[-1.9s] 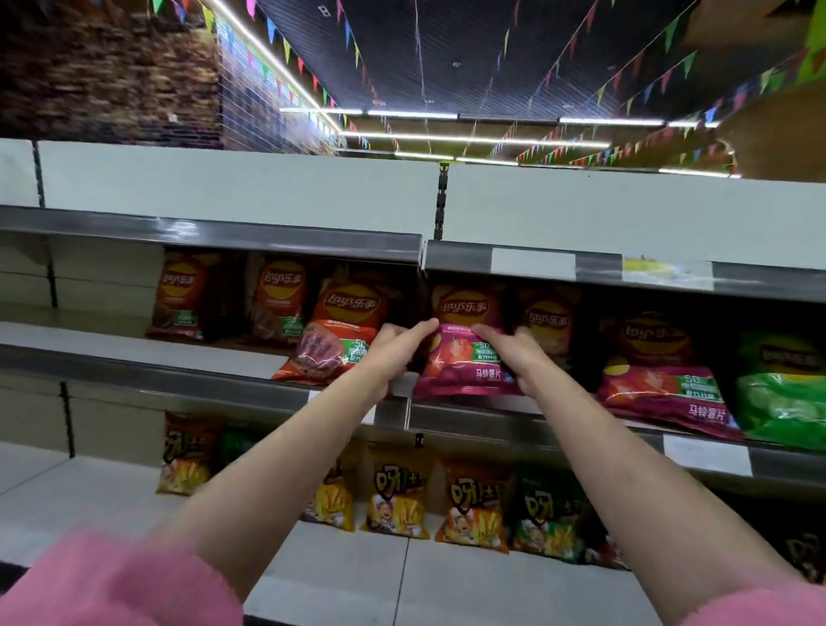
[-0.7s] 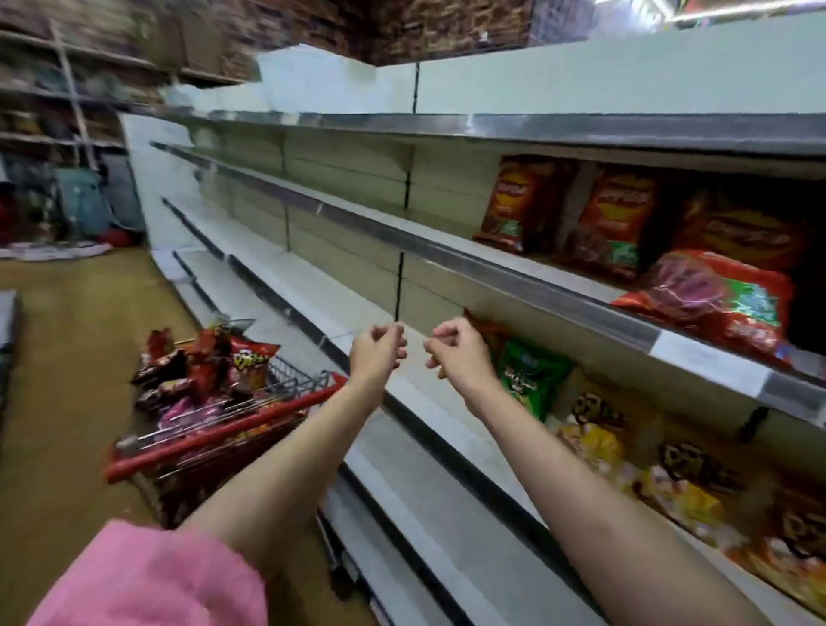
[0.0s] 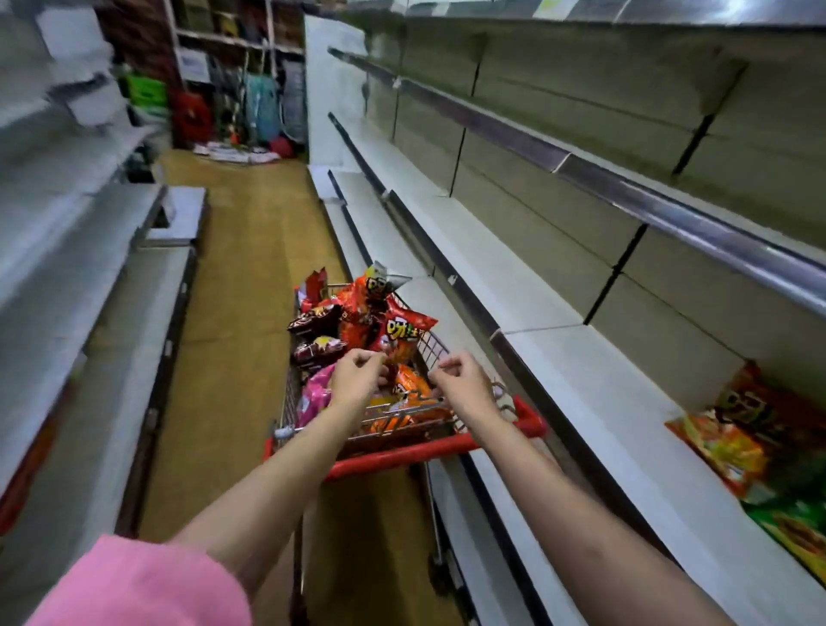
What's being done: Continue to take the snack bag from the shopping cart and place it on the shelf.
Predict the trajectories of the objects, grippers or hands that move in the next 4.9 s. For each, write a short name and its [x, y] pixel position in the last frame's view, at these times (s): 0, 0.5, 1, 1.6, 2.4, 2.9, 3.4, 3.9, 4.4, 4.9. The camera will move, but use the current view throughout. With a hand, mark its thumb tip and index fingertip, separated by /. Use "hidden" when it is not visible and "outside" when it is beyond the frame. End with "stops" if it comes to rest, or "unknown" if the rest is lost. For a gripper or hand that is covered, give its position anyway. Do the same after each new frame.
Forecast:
pink Lay's chip bag: [354, 391] [354, 391] [354, 391] [356, 384] [374, 375] [379, 374] [378, 375] [381, 371] [381, 369] [389, 365]
pink Lay's chip bag: [315, 395] [315, 395] [315, 395] [324, 389] [327, 378] [329, 379] [333, 391] [336, 389] [371, 402] [372, 389]
left hand: [380, 355]/[382, 360] [346, 351]/[350, 352] [352, 364]/[359, 363] [355, 403]/[334, 402] [372, 378]/[348, 366] [327, 388]/[310, 387] [329, 424]/[306, 408] [329, 421]/[312, 404] [348, 409]/[357, 400] [382, 380]/[360, 397]
right hand: [428, 371]/[435, 365] [402, 353]/[405, 349] [374, 357]/[377, 355] [364, 374]/[365, 371] [392, 343]/[398, 354] [374, 367]/[387, 366] [374, 367]/[392, 367] [379, 360]/[397, 369] [386, 355]/[380, 368] [391, 356]/[396, 365]

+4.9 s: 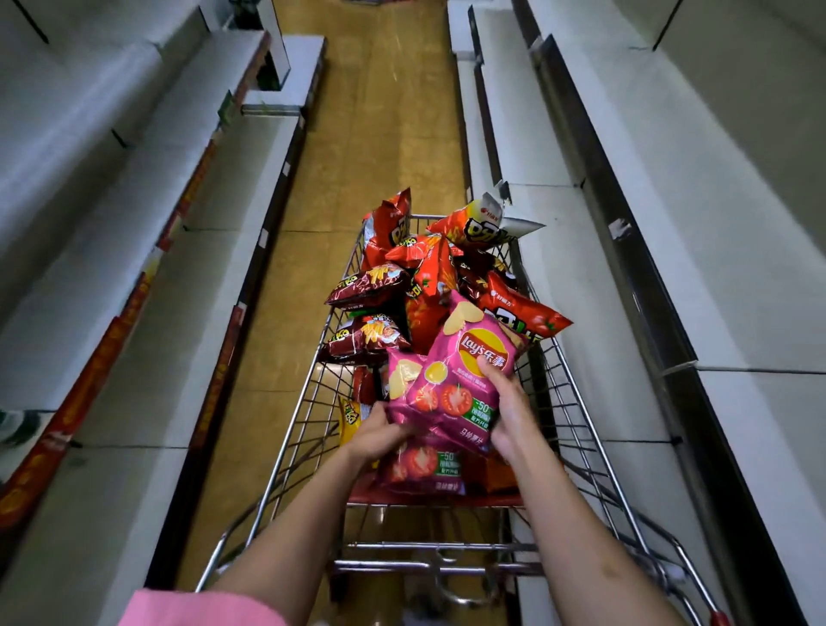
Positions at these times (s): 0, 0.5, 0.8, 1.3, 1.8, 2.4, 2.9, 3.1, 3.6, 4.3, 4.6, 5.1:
pink Lay's chip bag: [465, 373] [458, 327] [387, 299] [348, 403] hidden hidden hidden hidden hidden hidden hidden hidden
pink Lay's chip bag: [419, 432] [331, 355] [220, 283] [95, 267] hidden hidden hidden hidden hidden hidden hidden hidden
left hand: [440, 421]/[411, 412] [360, 335]/[372, 343] [223, 232]/[285, 251] [64, 165]/[257, 222] unknown
right hand: [469, 365]/[479, 367] [460, 314]/[491, 299] [378, 284]/[460, 252] [365, 334]/[552, 274] unknown

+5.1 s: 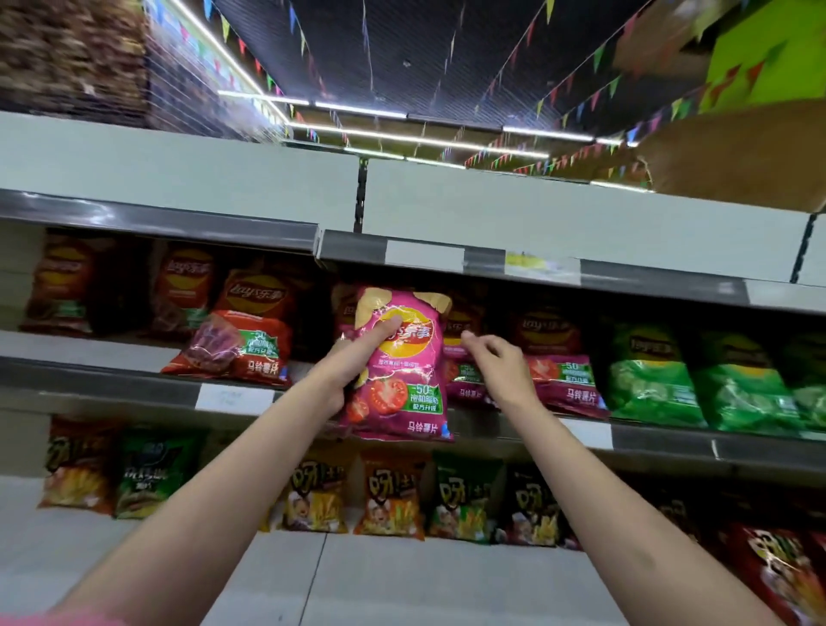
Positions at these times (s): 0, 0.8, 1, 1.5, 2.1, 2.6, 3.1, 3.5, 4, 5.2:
pink Lay's chip bag: [399, 363] [495, 407] [494, 413] [419, 383] [397, 348] [403, 337] [388, 328] [379, 331] [379, 331] hidden
left hand: [406, 323]/[400, 343] [514, 374]/[519, 415] [521, 387]/[524, 425] [369, 368]/[398, 400] [377, 334]/[354, 340] [380, 349]/[350, 336] [346, 346]/[322, 343] [191, 465]/[174, 474] outside outside
right hand: [461, 333]/[460, 344] [568, 446]/[562, 427] [577, 457]/[569, 440] [466, 400]/[474, 394] [374, 329]/[405, 336] [377, 337]/[419, 328] [379, 353]/[416, 336] [245, 460]/[278, 440] outside outside

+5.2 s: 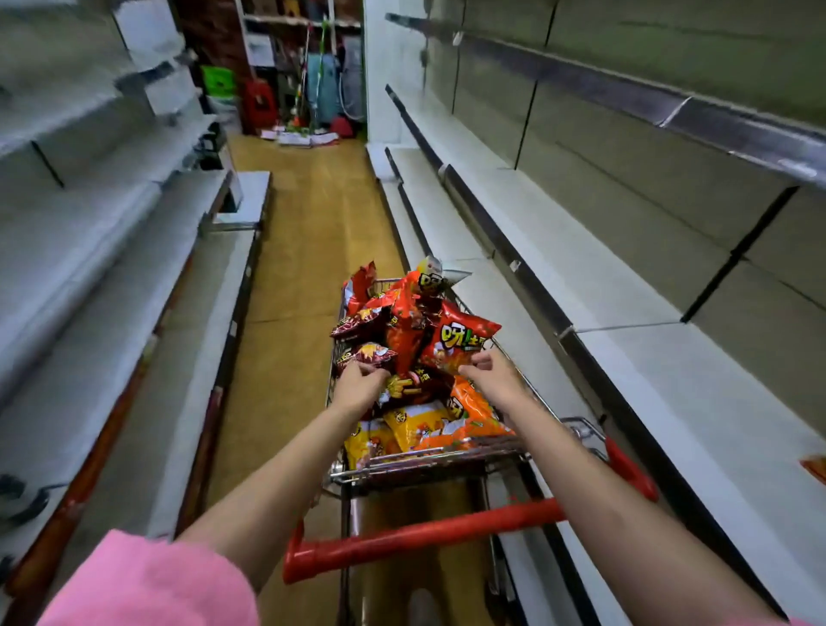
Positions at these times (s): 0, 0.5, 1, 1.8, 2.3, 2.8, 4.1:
orange potato stick bag: [458, 432] [458, 432] [454, 432] [430, 394] [434, 401] [428, 394] [413, 391]
orange potato stick bag: [475, 398] [475, 398] [475, 398] [470, 389] [466, 384] [468, 381] [465, 398]
left hand: [388, 371]/[382, 378] [425, 399]/[418, 400] [432, 407]/[425, 408] [412, 384]/[377, 411] [424, 401]/[376, 397] [433, 414]/[433, 363] [434, 400]/[389, 393]
right hand: [456, 366]/[468, 361] [457, 384]/[463, 384] [450, 421]/[456, 407] [469, 380]/[465, 391] [468, 382]/[464, 394] [448, 380]/[439, 375] [466, 395]/[470, 382]

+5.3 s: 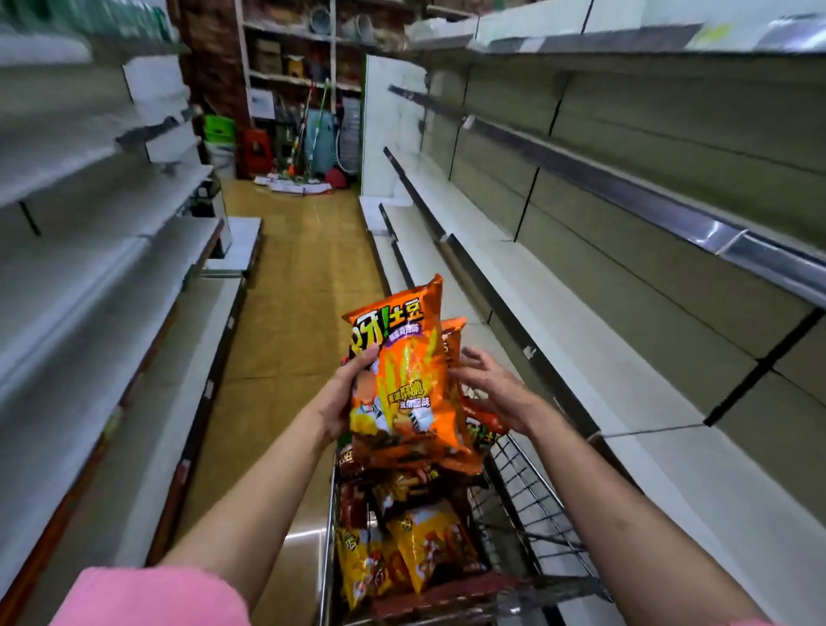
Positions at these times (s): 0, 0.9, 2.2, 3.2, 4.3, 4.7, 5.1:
orange potato stick bag: [452, 361] [568, 410] hidden hidden hidden hidden hidden
left hand: [394, 359]/[405, 365] [433, 344]/[430, 345] unknown
right hand: [445, 374]/[450, 354] [537, 416]/[577, 397] unknown

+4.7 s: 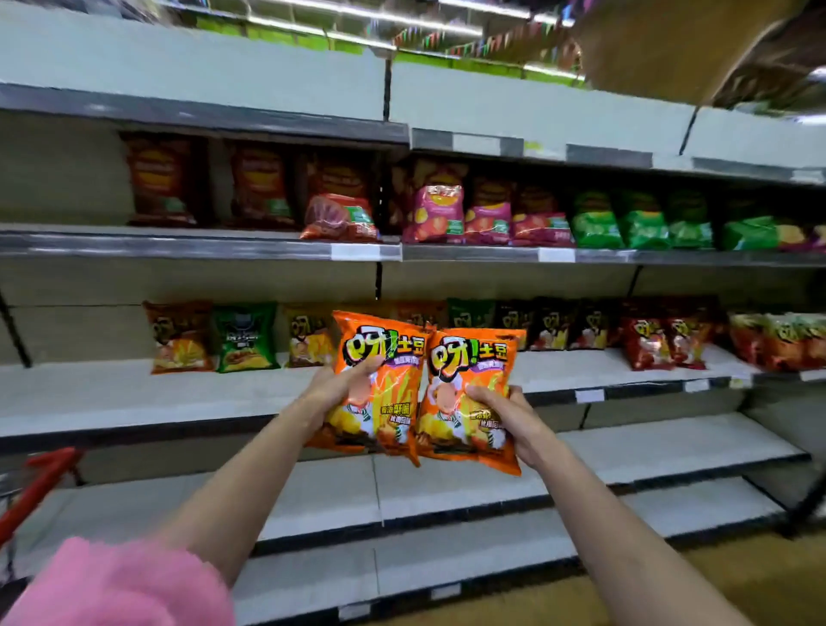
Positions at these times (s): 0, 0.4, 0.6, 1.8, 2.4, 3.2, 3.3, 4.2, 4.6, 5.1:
orange potato stick bag: [372, 386] [449, 376] [444, 360] [443, 341] [448, 348] [435, 349] [435, 349] hidden hidden hidden
orange potato stick bag: [469, 398] [525, 389] [509, 369] [443, 341] [420, 336] [420, 336] [420, 336] hidden hidden hidden
left hand: [375, 357]/[355, 367] [456, 355]/[441, 370] [444, 341]/[433, 359] [433, 348]/[420, 348] [430, 345]/[407, 348] [275, 319]/[264, 327] [233, 327]/[223, 334] outside outside outside
right hand: [463, 391]/[485, 390] [517, 381]/[538, 385] [503, 362]/[519, 366] [451, 349]/[459, 349] [454, 326]/[460, 327] [294, 331]/[303, 325] [254, 335]/[264, 328] outside outside outside

